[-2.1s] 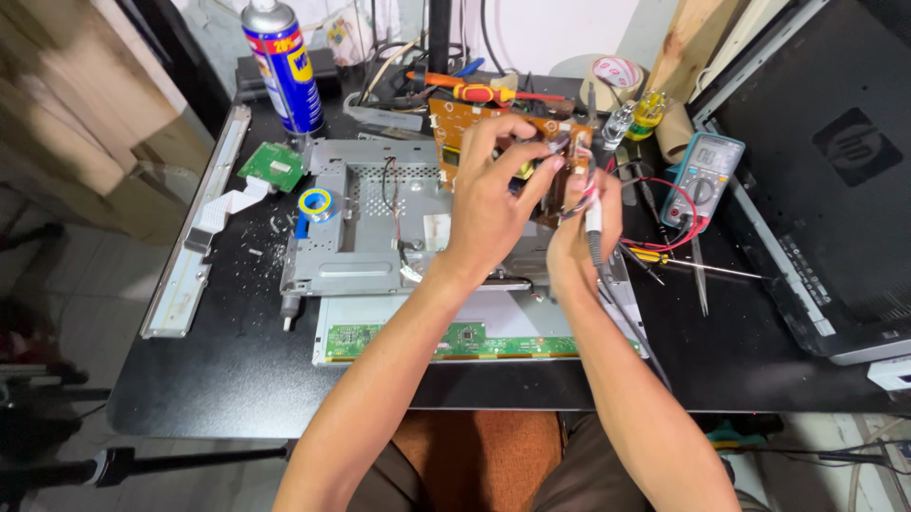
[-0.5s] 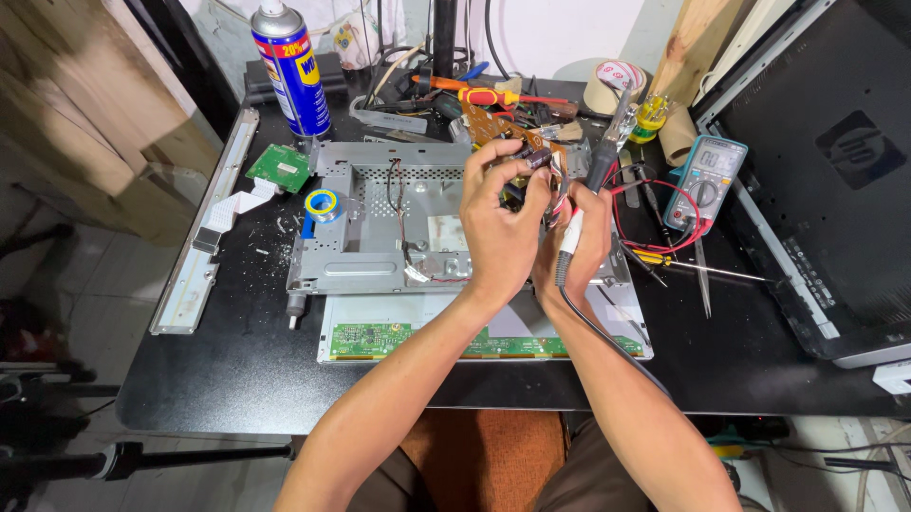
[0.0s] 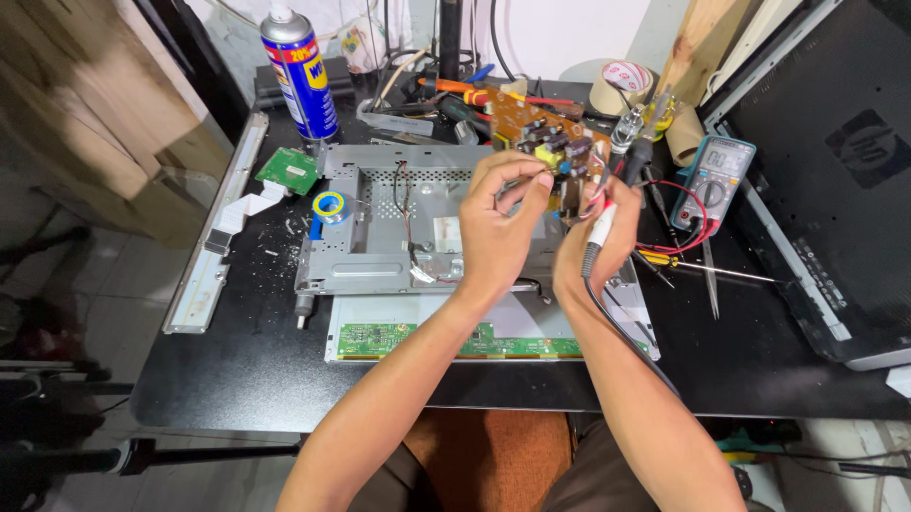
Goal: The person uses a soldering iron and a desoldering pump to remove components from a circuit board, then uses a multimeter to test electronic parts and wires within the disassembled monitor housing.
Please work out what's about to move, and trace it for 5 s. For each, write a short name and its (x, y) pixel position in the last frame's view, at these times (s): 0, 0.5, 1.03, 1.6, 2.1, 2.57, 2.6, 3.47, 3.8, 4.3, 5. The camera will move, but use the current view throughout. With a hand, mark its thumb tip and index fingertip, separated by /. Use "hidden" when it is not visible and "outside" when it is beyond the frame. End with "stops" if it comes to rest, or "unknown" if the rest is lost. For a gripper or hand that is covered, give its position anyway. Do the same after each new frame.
brown and green power circuit board: (548, 149) (529, 160) (483, 194) (485, 203) (489, 204) (491, 175) (492, 175) (489, 196) (481, 191) stops
white and black soldering iron: (622, 185) (612, 183) (527, 205) (522, 207) (553, 187) (558, 177) (558, 177) (548, 187) (553, 185) (540, 198) (597, 181)
small electronic component: (549, 172) (446, 148) (435, 165) (439, 177) (448, 179) (446, 170) (446, 170) (448, 175) (463, 182) (491, 208) (525, 199)
left hand: (545, 180)/(540, 166) (438, 157)/(438, 137) (427, 171)/(433, 166) (434, 179)/(439, 177) (440, 183)/(449, 181) (439, 176)/(449, 167) (440, 176)/(449, 168) (438, 183)/(443, 171) (455, 191)/(459, 175) (489, 217)/(486, 199) (520, 210)/(519, 195)
right hand: (595, 189)/(602, 183) (566, 190)/(570, 185) (511, 240)/(505, 221) (488, 275)/(503, 220) (508, 230)/(534, 194) (508, 218)/(537, 184) (508, 219)/(537, 184) (510, 221)/(531, 191) (514, 212)/(530, 189) (499, 220)/(522, 203) (578, 187)/(586, 156)

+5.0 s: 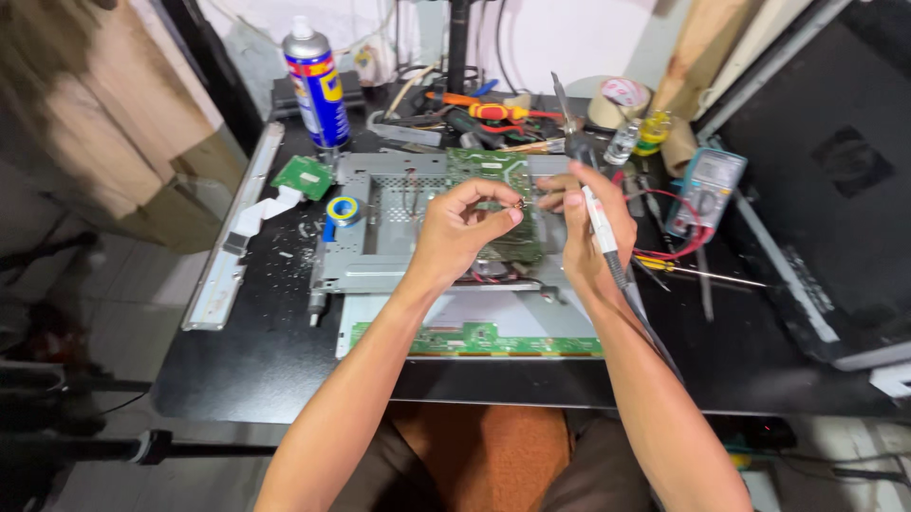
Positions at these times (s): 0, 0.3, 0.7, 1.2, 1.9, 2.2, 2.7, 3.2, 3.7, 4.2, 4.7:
white and black soldering iron: (588, 188) (729, 181) outside outside outside outside hidden hidden hidden hidden hidden
small electronic component: (520, 206) (614, 207) (901, 263) outside outside outside outside (714, 142) (580, 154) (503, 163) (522, 167)
teal digital multimeter: (705, 192) (705, 192) (705, 192) (705, 192) (705, 192) (705, 192) (705, 192) (705, 192) (705, 192) (705, 192) (693, 173)
left hand: (515, 216)/(514, 202) (606, 220)/(608, 204) (898, 259)/(900, 267) outside outside outside outside (710, 151)/(718, 126) (572, 164)/(572, 141) (498, 171)/(508, 154) (521, 176)/(521, 164)
right hand: (570, 194)/(577, 164) (711, 197)/(722, 155) outside outside outside outside outside (867, 148)/(848, 158) (659, 227)/(683, 220) (671, 232)/(692, 237) (680, 209)/(696, 195)

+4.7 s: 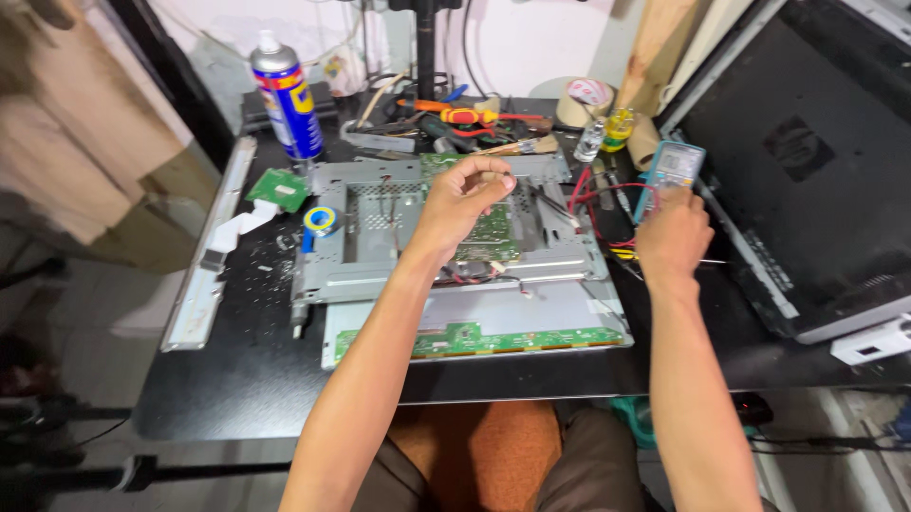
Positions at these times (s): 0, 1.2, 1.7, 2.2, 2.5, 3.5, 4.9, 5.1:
small electronic component: (510, 176) (545, 182) (539, 180) (538, 179) (535, 177) (535, 176) (557, 212) (558, 211)
black multimeter probe: hidden (624, 246) (624, 246) (624, 246) (624, 246) (638, 170) (612, 151) (610, 151)
left hand: (509, 185)/(509, 174) (540, 189)/(544, 177) (535, 189)/(536, 170) (534, 186)/(534, 165) (531, 184)/(530, 160) (533, 184)/(531, 160) (556, 215)/(566, 209) (553, 214)/(565, 209)
right hand: (659, 212)/(673, 198) (690, 173)/(694, 167) (691, 173)/(694, 167) (689, 168)/(699, 161) (610, 204)/(609, 195) (620, 172)/(609, 178) (598, 156)/(580, 150) (591, 159)/(575, 147)

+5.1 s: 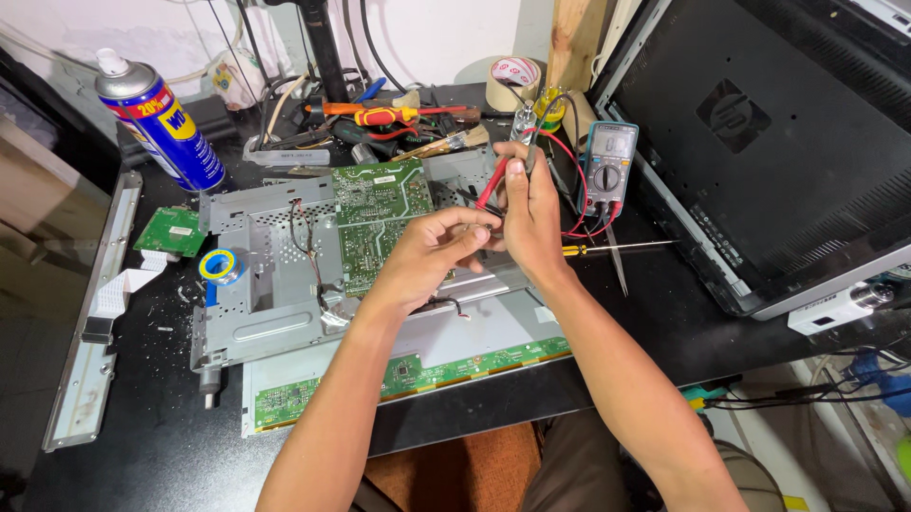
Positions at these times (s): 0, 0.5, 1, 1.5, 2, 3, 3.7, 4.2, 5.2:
small electronic component: (488, 228) (454, 203) (456, 199) (449, 197) (445, 202) (440, 198) (445, 192) stops
black multimeter probe: (530, 159) (538, 165) (523, 196) (512, 191) (501, 199) (503, 219) (519, 215) stops
left hand: (483, 232)/(497, 224) (456, 203)/(465, 196) (453, 204)/(456, 190) (444, 199)/(445, 182) (442, 203)/(447, 192) (433, 198)/(436, 183) (435, 199)/(439, 182) (443, 206)/(444, 187) (446, 205)/(445, 187)
right hand: (515, 165)/(498, 153) (525, 164)/(505, 156) (557, 160)/(558, 122) (484, 188)/(477, 166) (477, 191)/(473, 164) (486, 198)/(477, 189) (498, 190)/(493, 175) stops

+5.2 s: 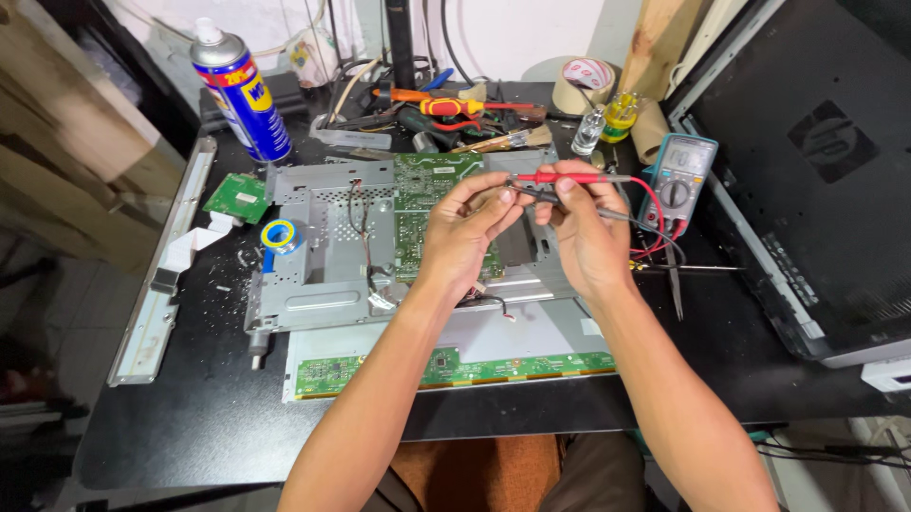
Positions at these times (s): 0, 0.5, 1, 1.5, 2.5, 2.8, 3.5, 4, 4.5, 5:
small electronic component: (512, 185) (511, 184) (512, 183) (511, 183) (512, 186) (512, 185) (513, 183) (512, 183) (511, 182) (424, 151)
red multimeter probe: (569, 178) (563, 177) (564, 176) (564, 177) (565, 178) (566, 177) (568, 178) (568, 178) (586, 171) (632, 237)
black multimeter probe: (584, 208) (581, 207) (583, 204) (581, 204) (582, 205) (583, 204) (582, 206) (582, 205) (603, 199) (640, 218)
left hand: (507, 196)/(508, 177) (502, 195)/(503, 179) (501, 195)/(504, 180) (502, 195)/(504, 182) (503, 196)/(507, 184) (502, 197)/(506, 184) (503, 196)/(507, 185) (504, 197)/(510, 185) (500, 190)/(503, 177) (416, 159)/(419, 143)
right hand: (568, 183)/(560, 166) (565, 182)/(559, 168) (566, 180)/(559, 168) (567, 181)/(561, 168) (569, 181)/(563, 170) (569, 181)/(562, 170) (568, 181)/(561, 168) (569, 181)/(561, 171) (594, 168)/(586, 158) (607, 193)/(603, 206)

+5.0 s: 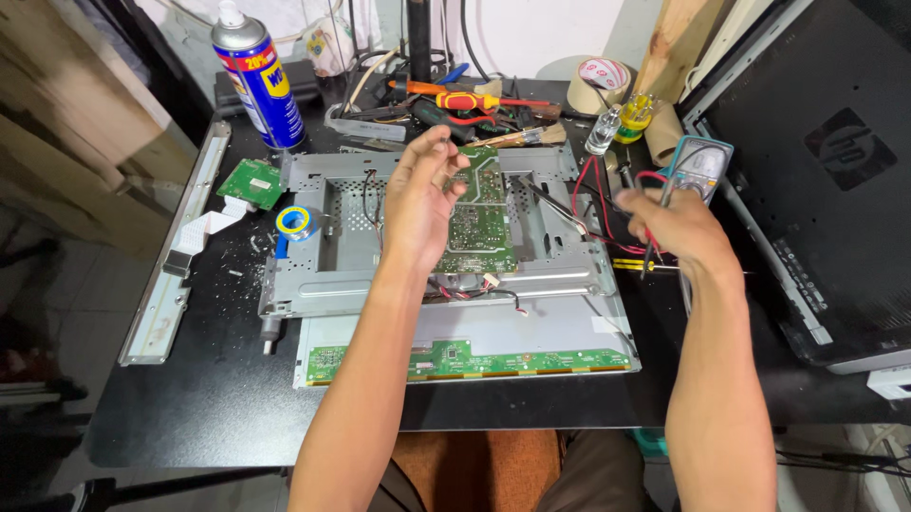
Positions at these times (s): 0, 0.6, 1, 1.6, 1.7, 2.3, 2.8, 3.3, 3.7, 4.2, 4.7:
brown and green power circuit board: (474, 213) (474, 213) (474, 213) (442, 216) (442, 205) (490, 166) (459, 183) (439, 217) (430, 221) stops
small electronic component: (450, 142) (404, 137) (428, 175) hidden hidden hidden hidden hidden hidden (445, 189) (486, 236)
red multimeter probe: (649, 239) (612, 221) hidden hidden hidden hidden hidden hidden hidden hidden hidden
black multimeter probe: (659, 220) (627, 253) (627, 266) (627, 293) stops
left hand: (441, 149)/(445, 134) (393, 145)/(395, 133) (423, 182)/(424, 172) (419, 183)/(425, 177) (415, 176)/(423, 170) (425, 176)/(432, 167) (401, 167)/(406, 156) (400, 172)/(403, 162) (403, 176)/(406, 164) (441, 196)/(439, 182) (478, 238)/(480, 225)
right hand: (627, 194)/(621, 207) (605, 201)/(646, 198) (527, 228)/(533, 208) (476, 277)/(471, 238) (479, 268)/(470, 230) (554, 190)/(549, 176) (504, 238)/(533, 174) (479, 276)/(504, 201) (477, 297)/(494, 216) (490, 294)/(496, 223) (495, 246)/(497, 232)

